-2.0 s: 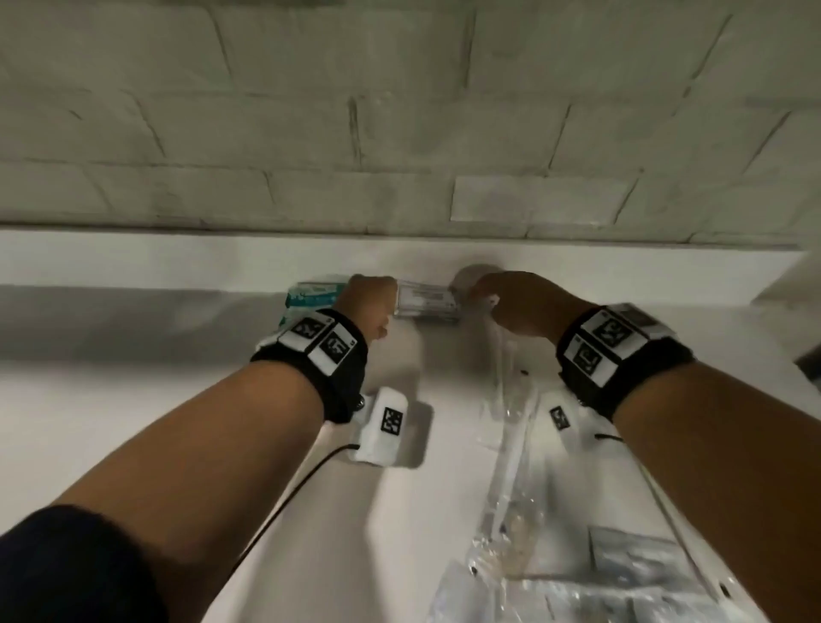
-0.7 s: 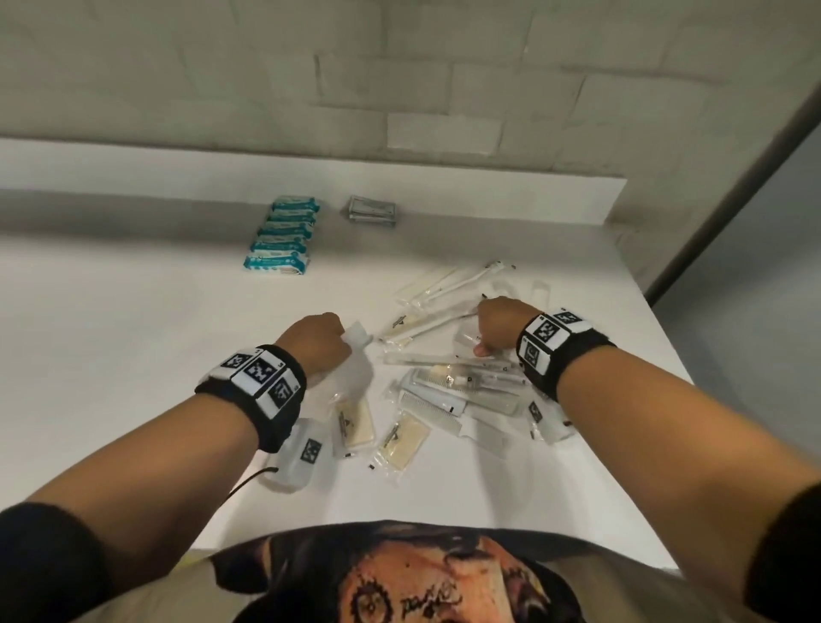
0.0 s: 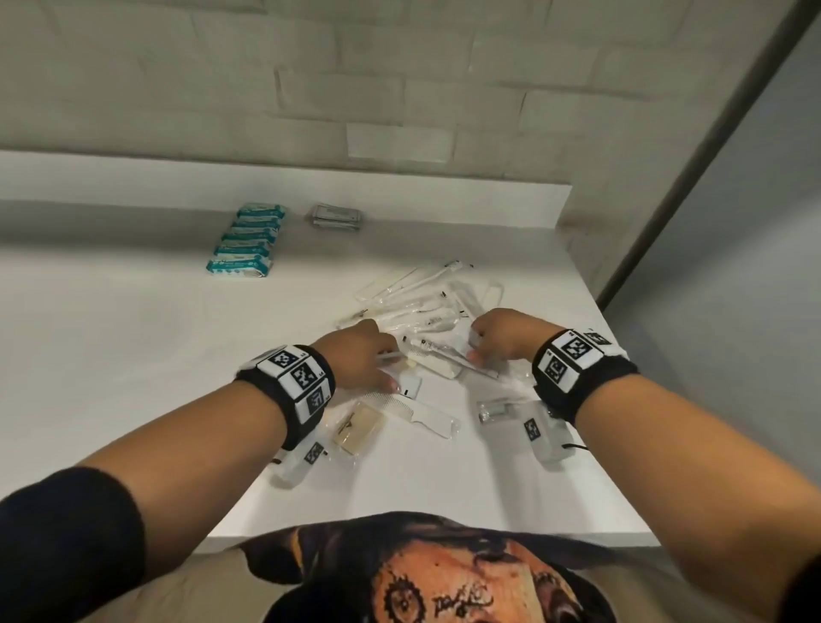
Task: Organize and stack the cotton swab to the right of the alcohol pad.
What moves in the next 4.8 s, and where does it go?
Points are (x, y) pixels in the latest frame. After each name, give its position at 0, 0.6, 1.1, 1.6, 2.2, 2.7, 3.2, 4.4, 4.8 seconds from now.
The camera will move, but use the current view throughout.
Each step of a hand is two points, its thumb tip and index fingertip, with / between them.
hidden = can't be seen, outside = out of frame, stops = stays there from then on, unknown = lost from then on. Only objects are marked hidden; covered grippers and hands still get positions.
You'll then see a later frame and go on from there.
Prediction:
bunch of white cotton swab sachets: hidden hidden (404, 311) (387, 268) (399, 285) (360, 285) (324, 298) (218, 236) (210, 235)
left hand: (397, 384)/(393, 360) (393, 385)/(385, 361) (408, 319)/(398, 303) (391, 275)/(379, 276) (408, 293)/(399, 307) (371, 294)/(366, 302) (337, 290)/(338, 295) (232, 239)/(245, 231) (200, 208)/(235, 212)
right hand: (475, 352)/(490, 350) (456, 360)/(461, 343) (478, 311)/(485, 305) (450, 289)/(467, 286) (452, 298)/(463, 300) (460, 304)/(461, 303) (432, 322)/(447, 329) (245, 254)/(249, 243) (274, 255)/(258, 249)

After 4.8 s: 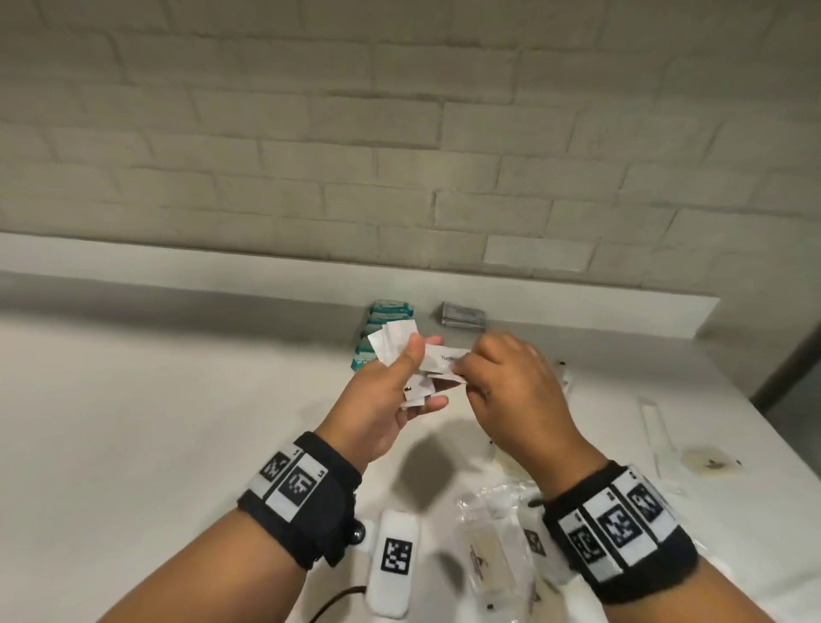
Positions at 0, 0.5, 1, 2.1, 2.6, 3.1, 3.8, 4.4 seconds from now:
bunch of white cotton swab sachets: (417, 360) (436, 361) (441, 355) (434, 351) (495, 352) (443, 367) (432, 407) (420, 384)
left hand: (421, 337)/(442, 338) (438, 355)/(455, 351) (448, 350)/(455, 342) (427, 354)/(422, 333) (401, 358)/(412, 350) (435, 341)/(448, 349) (451, 365)/(464, 360) (417, 342)/(423, 353)
right hand: (475, 382)/(459, 375) (461, 374)/(456, 351) (454, 355)/(439, 333) (480, 341)/(478, 331) (478, 354)/(477, 339) (430, 373)/(448, 308) (426, 437)/(399, 308) (423, 396)/(423, 387)

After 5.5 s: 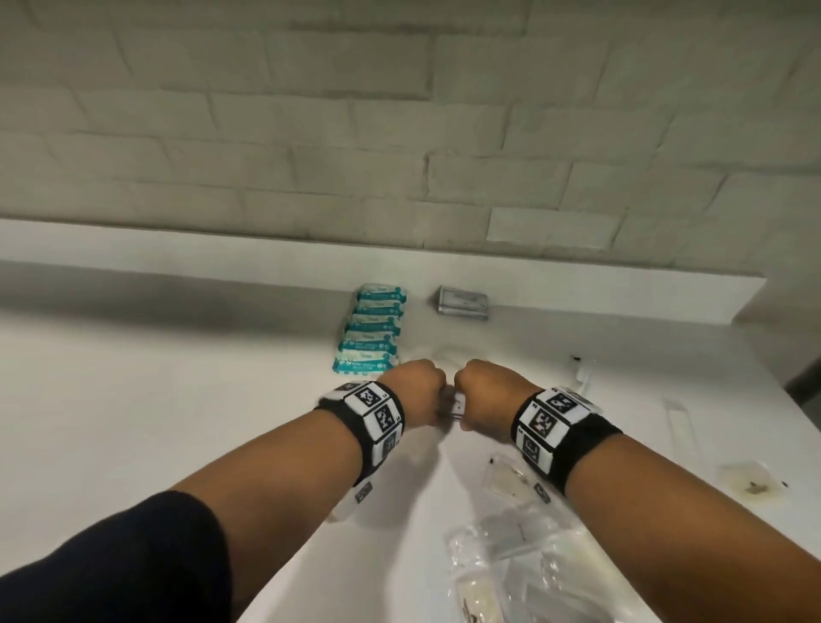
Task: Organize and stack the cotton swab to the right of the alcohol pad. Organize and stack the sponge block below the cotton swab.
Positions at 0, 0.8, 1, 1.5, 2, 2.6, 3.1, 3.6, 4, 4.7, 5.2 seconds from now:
bunch of white cotton swab sachets: (453, 402) (461, 331) (465, 329) (459, 334) stops
bunch of wrapped beige sponge blocks: hidden hidden hidden outside outside outside outside outside outside (578, 477) (423, 407)
wrapped beige sponge block: (752, 483) (752, 483) (752, 483) (752, 483) (752, 483) (752, 483) (752, 483) (735, 485) (694, 493) hidden hidden
left hand: (448, 421)/(439, 396) (444, 342)/(445, 333) (454, 348)/(441, 317) (535, 507)/(527, 489) (482, 508)/(470, 457) (510, 486)/(490, 461) (505, 499)/(466, 474) (501, 563)/(471, 570) outside/(477, 600) (585, 457)/(634, 461) (454, 441)/(452, 399)
right hand: (466, 424)/(465, 402) (476, 343)/(477, 334) (488, 346)/(485, 314) (584, 527)/(572, 505) (602, 574)/(577, 506) (596, 547)/(594, 549) outside (772, 519)/(753, 478) (722, 529)/(714, 488) (608, 493)/(604, 478) (464, 427)/(478, 418)

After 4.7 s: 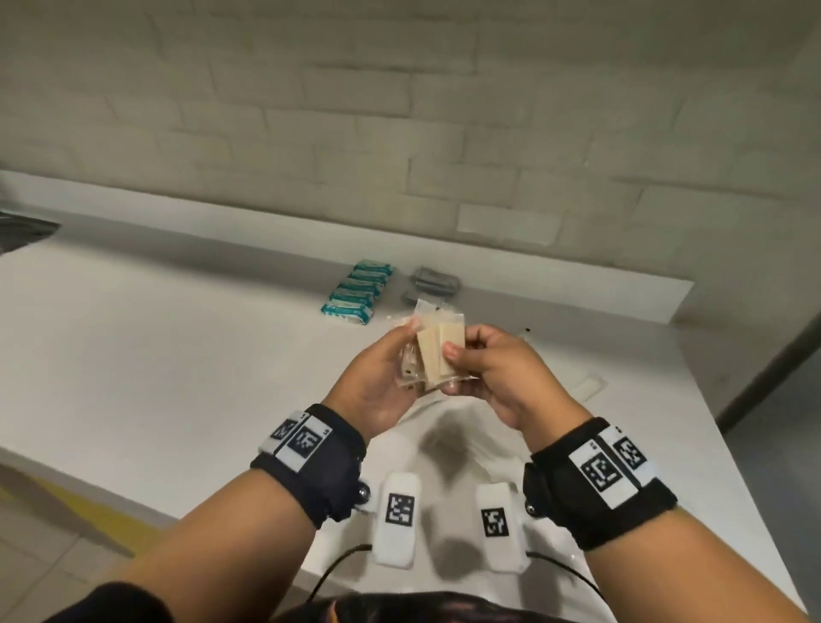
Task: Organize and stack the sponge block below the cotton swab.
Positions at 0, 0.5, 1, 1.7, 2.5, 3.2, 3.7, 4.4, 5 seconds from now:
bunch of wrapped beige sponge blocks: (435, 349) (351, 301) (282, 310) (265, 323) (276, 328) (264, 321) (266, 327) (275, 328) (268, 324)
left hand: (423, 319)/(456, 328) (359, 314)/(366, 295) (303, 312)/(296, 295) (265, 320)/(273, 311) (275, 297)/(287, 312) (272, 309)/(273, 307) (263, 324)/(267, 323) (278, 319)/(277, 313) (282, 327)/(281, 318)
right hand: (443, 352)/(443, 344) (365, 305)/(374, 301) (353, 318)/(347, 300) (325, 358)/(330, 360) (307, 307)/(306, 306) (327, 303)/(333, 308) (300, 364)/(306, 362) (291, 326)/(284, 322) (309, 323)/(313, 317)

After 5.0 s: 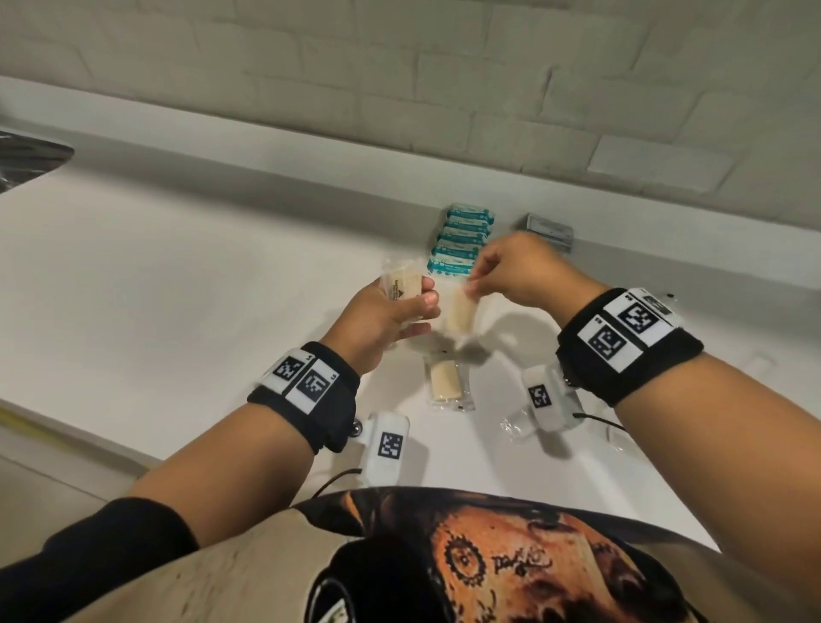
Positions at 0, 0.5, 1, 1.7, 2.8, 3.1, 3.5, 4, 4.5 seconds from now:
bunch of wrapped beige sponge blocks: (405, 290) (390, 294) (416, 297) (454, 378) (458, 386) (465, 389) (435, 346) (436, 369) (434, 364)
left hand: (435, 298)/(432, 286) (402, 299)/(403, 293) (423, 293)/(425, 288) (357, 257)/(416, 287) (434, 376)/(423, 387) (442, 387)/(442, 392) (407, 360)/(404, 326) (433, 383)/(432, 331) (448, 382)/(436, 337)
right hand: (463, 292)/(469, 285) (444, 345)/(443, 336) (437, 295)/(444, 305) (450, 342)/(452, 344) (450, 342)/(462, 334) (458, 379)/(467, 385) (435, 365)/(451, 348) (453, 385)/(447, 357) (446, 384)/(449, 364)

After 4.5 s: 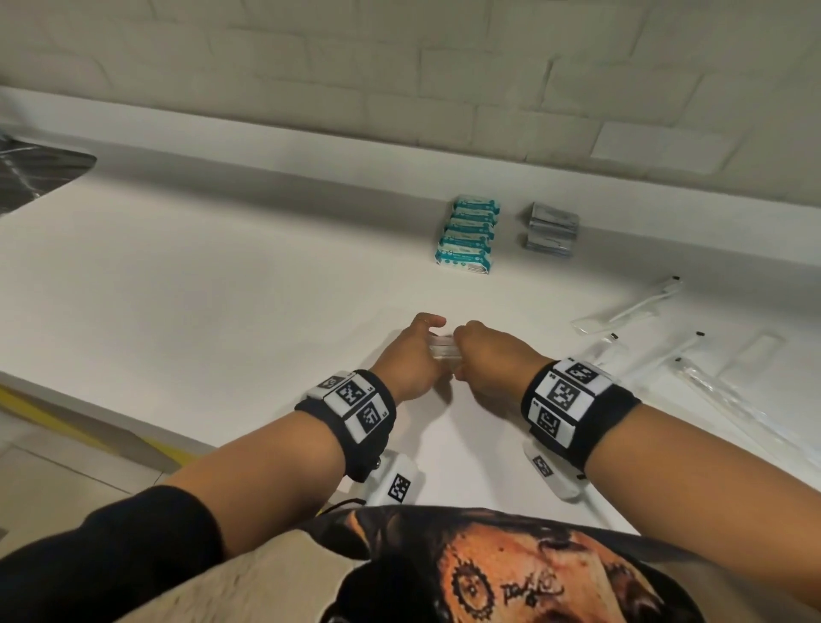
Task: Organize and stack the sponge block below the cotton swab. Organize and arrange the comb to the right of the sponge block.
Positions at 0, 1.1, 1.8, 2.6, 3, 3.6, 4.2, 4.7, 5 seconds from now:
bunch of wrapped beige sponge blocks: (444, 347) (540, 262) (542, 269) stops
wrapped white toothbrush: (631, 307) (631, 307) (631, 307) (631, 307) (645, 301) (632, 265) (639, 334) (591, 286) (581, 293)
wrapped white toothbrush: (594, 351) hidden hidden (629, 368) hidden hidden hidden (648, 274) (647, 280)
wrapped white toothbrush: (663, 357) (663, 357) (663, 357) (663, 357) (663, 357) (683, 294) (663, 289) (648, 284) (648, 287)
wrapped white toothbrush: (738, 409) (738, 409) (738, 409) (738, 409) (738, 409) (764, 340) (758, 337) (751, 263) (768, 269)
wrapped white toothbrush: hidden hidden (552, 391) (552, 391) (797, 501) (774, 366) (765, 357) outside outside
wrapped white comb: (750, 358) hidden hidden outside outside stops
left hand: (458, 364)/(446, 322) (531, 260)/(527, 271) (539, 244)/(522, 253) (602, 367)/(575, 366) (681, 348)/(637, 337) (671, 294)/(647, 286) (660, 354)/(646, 347) (627, 294)/(606, 268) (617, 310)/(596, 291)
right hand: (456, 366)/(458, 348) (542, 269)/(544, 272) (580, 236)/(589, 257) (801, 384)/(789, 372) outside (766, 369)/(805, 369) (787, 377)/(778, 368) (715, 284)/(699, 269) (668, 319)/(653, 302)

